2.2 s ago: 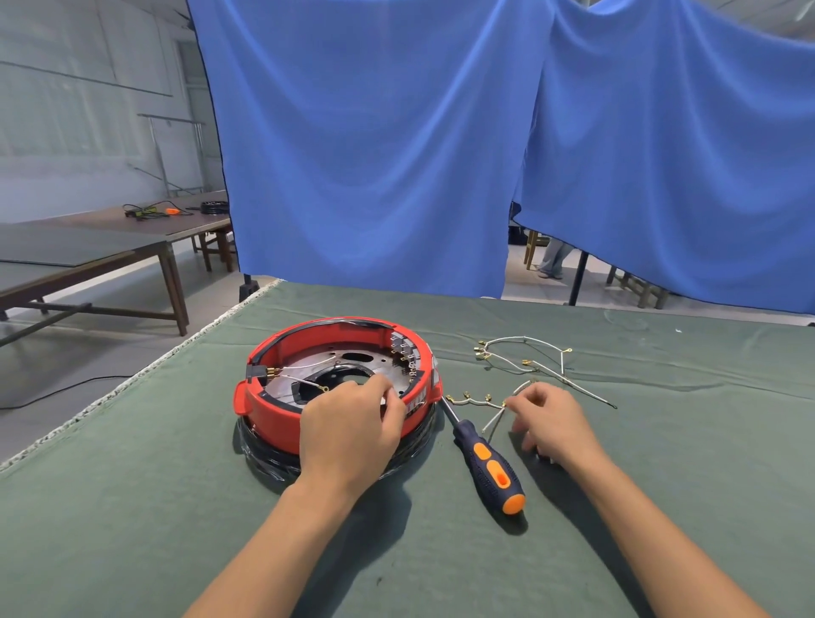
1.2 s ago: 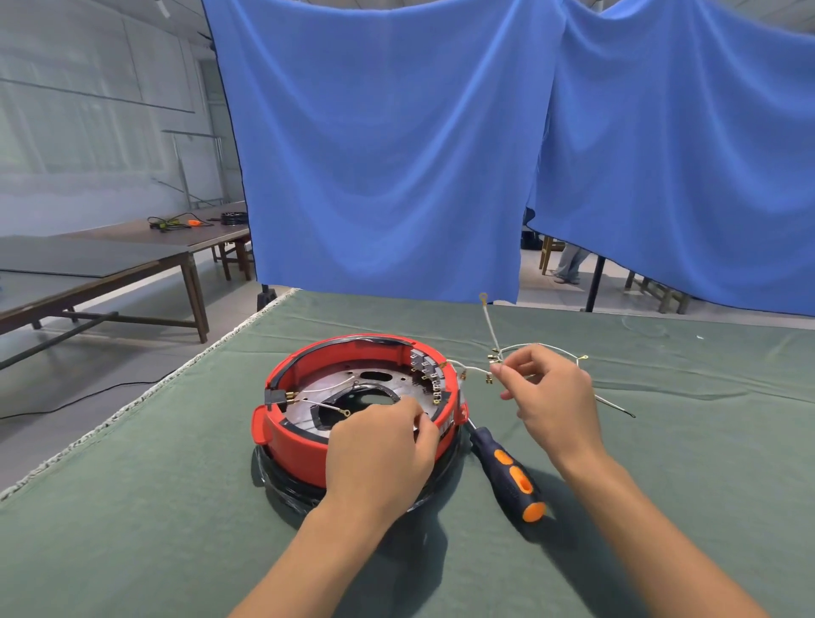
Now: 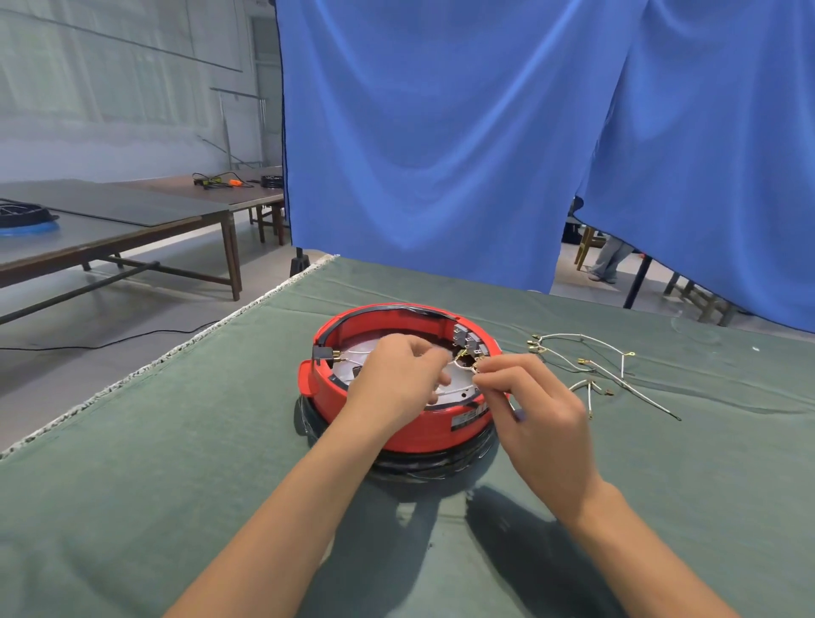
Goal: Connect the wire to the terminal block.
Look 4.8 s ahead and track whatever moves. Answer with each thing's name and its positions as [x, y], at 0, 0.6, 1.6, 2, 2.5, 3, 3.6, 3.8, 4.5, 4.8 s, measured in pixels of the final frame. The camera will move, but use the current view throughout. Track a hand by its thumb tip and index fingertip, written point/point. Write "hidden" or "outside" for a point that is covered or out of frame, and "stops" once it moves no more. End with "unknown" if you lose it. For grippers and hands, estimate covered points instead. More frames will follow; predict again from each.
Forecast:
round red and black appliance base: [399, 386] [399, 386] [399, 386] [401, 386] [397, 421] stops
white wire with several brass terminals: [463, 366] [471, 365] [436, 343] [440, 378] [439, 397] [448, 392] stops
left hand: [446, 348]/[453, 363] [452, 350]/[449, 367] [411, 324]/[411, 339] [427, 355]/[429, 370] [427, 373]/[430, 380] [441, 371]/[440, 379] stops
right hand: [489, 374]/[484, 380] [491, 379]/[489, 383] [500, 340]/[502, 335] [467, 351]/[461, 332] [467, 372]/[467, 349] [468, 321]/[463, 345] [462, 329]/[466, 358] [462, 329]/[466, 359] [464, 327]/[463, 353] [465, 326]/[463, 350]

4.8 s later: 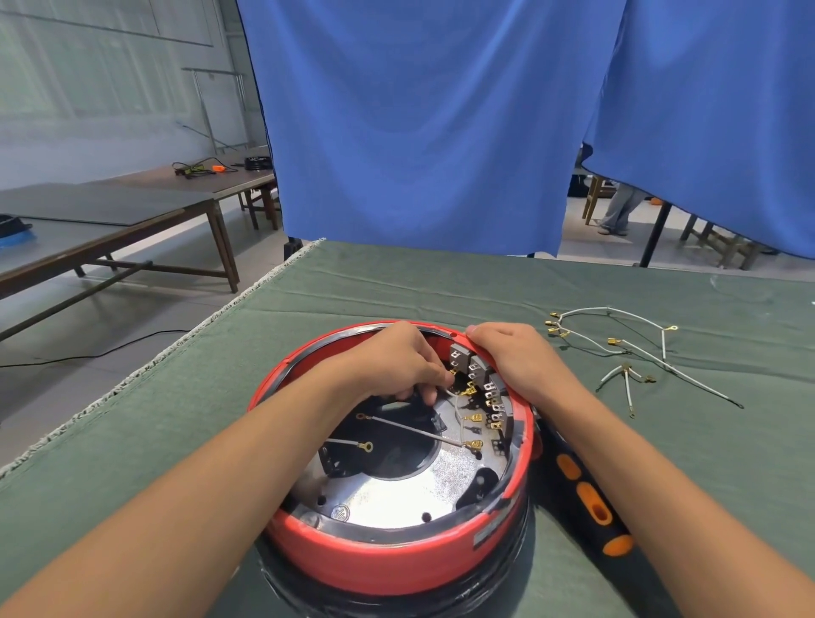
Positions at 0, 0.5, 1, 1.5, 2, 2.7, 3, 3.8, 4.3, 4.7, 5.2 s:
white wire with several brass terminals: [455, 404] [464, 401] [458, 400] [456, 402] [462, 403] [458, 401] [464, 408] [455, 406] [461, 406] [464, 406] [472, 413]
left hand: [451, 375]/[447, 391] [447, 375]/[444, 378] [450, 371]/[441, 381] [452, 376]/[441, 397] [446, 377]/[446, 393] [439, 369]/[435, 395] [449, 380]/[444, 391] [450, 372]/[460, 377] [443, 369]/[448, 366] [445, 369]/[450, 366] [452, 373]/[454, 376]

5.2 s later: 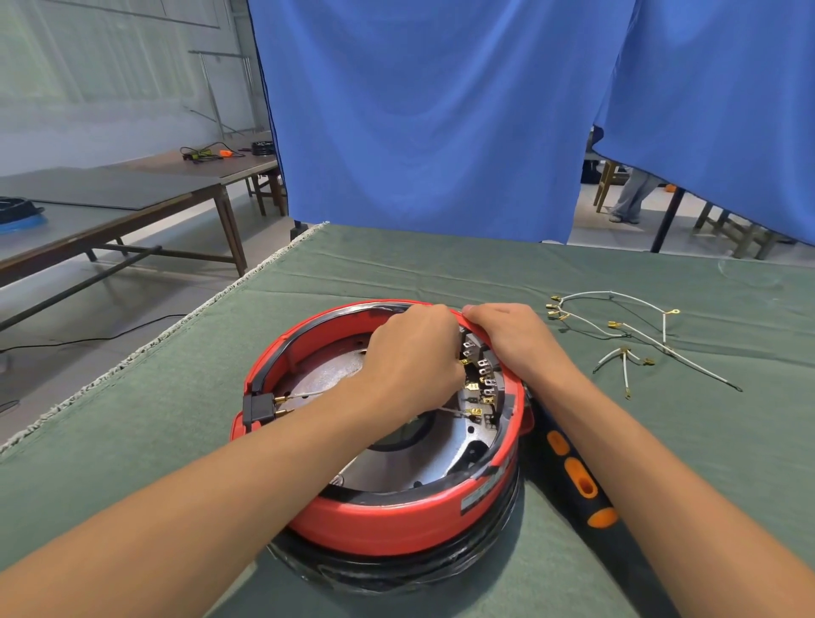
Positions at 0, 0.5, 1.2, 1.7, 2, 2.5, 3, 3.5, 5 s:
white wire with several brass terminals: [467, 391] [465, 388] [459, 383] [460, 383] [458, 384] [457, 383] [459, 386] [467, 411] [468, 396]
left hand: [448, 352]/[451, 355] [456, 358]/[454, 372] [446, 348]/[444, 373] [445, 348]/[451, 362] [446, 348]/[444, 375] [442, 347]/[448, 364] [443, 349]/[445, 370] [467, 382]/[478, 388] [468, 368]/[466, 371]
right hand: [461, 306]/[477, 330] [461, 305]/[466, 330] [463, 303]/[468, 336] [461, 302]/[460, 335] [462, 302]/[465, 336] [450, 303]/[468, 342] [450, 311]/[475, 339] [458, 325]/[468, 347] [451, 312]/[493, 351]

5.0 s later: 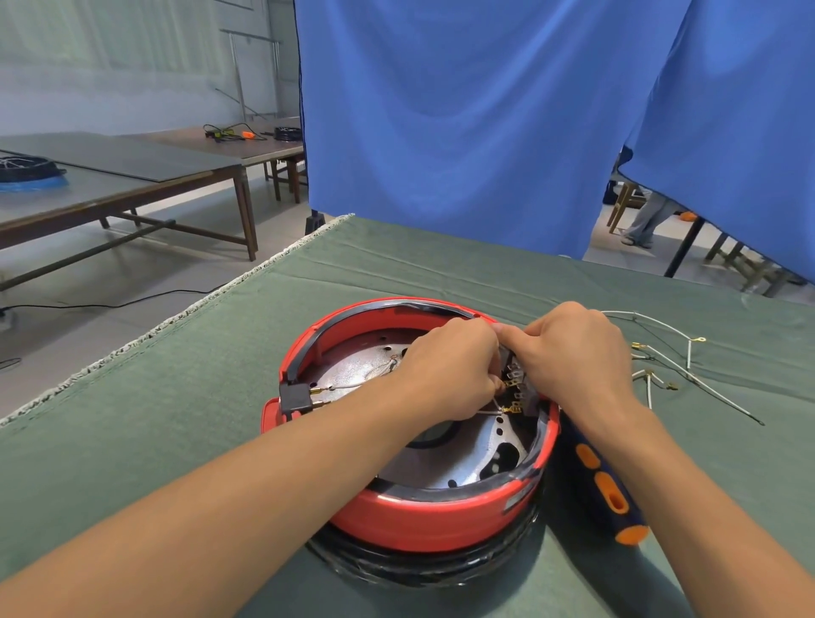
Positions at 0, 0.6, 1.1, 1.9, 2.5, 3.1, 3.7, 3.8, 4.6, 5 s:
round red and black appliance base: [415, 428] [416, 429] [415, 429] [414, 426] [413, 413] stops
white wire with several brass terminals: [497, 400] [501, 399] [503, 394] [496, 387] [507, 377] [498, 383] stops
left hand: [500, 373]/[497, 375] [493, 372]/[498, 385] [500, 369]/[499, 381] [479, 368]/[481, 363] [507, 377]/[504, 371] [486, 364]/[497, 359] [486, 359]/[491, 352] stops
right hand: [488, 316]/[525, 359] [490, 315]/[523, 359] [500, 329]/[521, 365] [506, 330]/[527, 361] [505, 338]/[537, 361] stops

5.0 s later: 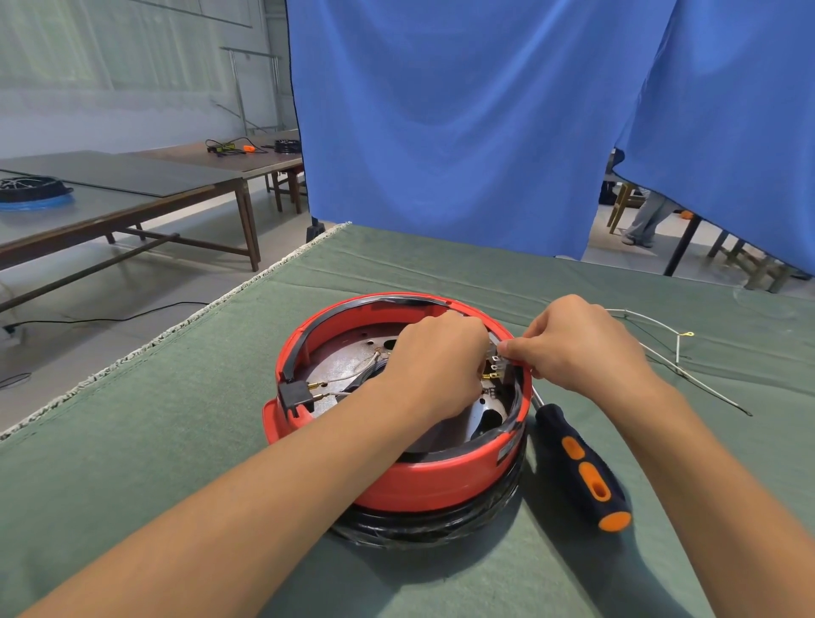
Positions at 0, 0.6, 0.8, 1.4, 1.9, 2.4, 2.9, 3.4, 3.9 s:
round red and black appliance base: [400, 409] [402, 403] [403, 402] [400, 400] [401, 402] [401, 403] [392, 411] [426, 388] [426, 391]
short white wire with brass terminals: hidden hidden hidden hidden hidden hidden hidden [620, 375] [601, 343]
left hand: [469, 357]/[474, 352] [475, 373]/[485, 376] [481, 380]/[482, 382] [481, 378]/[473, 381] [483, 377]/[473, 381] [486, 374]/[484, 385] [488, 353]/[494, 339] [512, 328]/[529, 308] [521, 321]/[531, 318]
right hand: [493, 337]/[520, 363] [495, 340]/[525, 364] [492, 337]/[521, 359] [492, 338]/[520, 363] [490, 337]/[520, 356] [491, 335]/[523, 347] [487, 341]/[508, 364] [635, 365]/[635, 361] [604, 343]/[611, 352]

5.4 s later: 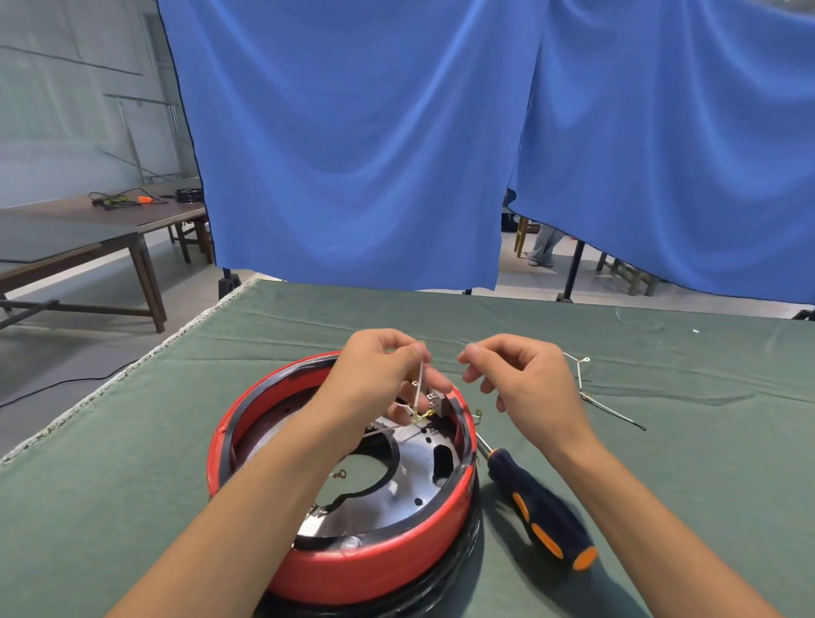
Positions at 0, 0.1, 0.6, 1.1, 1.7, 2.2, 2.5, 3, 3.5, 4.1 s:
short white wire with brass terminals: [419, 385] [410, 395] [384, 412] [396, 429] [392, 443] [423, 416] hidden hidden hidden hidden
short white wire with brass terminals: [478, 417] [478, 417] [478, 417] [478, 417] [478, 417] [478, 417] [478, 417] [478, 417] [474, 407] [459, 352]
left hand: [422, 346]/[429, 360] [427, 365]/[431, 382] [416, 398]/[417, 409] [413, 409]/[421, 427] [419, 410]/[428, 425] [422, 412]/[424, 427] [416, 398]/[402, 413] [455, 358]/[441, 359] [426, 358]/[439, 357] [449, 342]/[452, 366]
right hand: [466, 347]/[459, 365] [469, 357]/[460, 361] [440, 379]/[423, 370] [442, 378]/[425, 371] [445, 379]/[427, 367] [445, 379]/[428, 367] [437, 387]/[429, 373] [497, 390]/[490, 392] [468, 403]/[472, 407] [454, 364]/[457, 364]

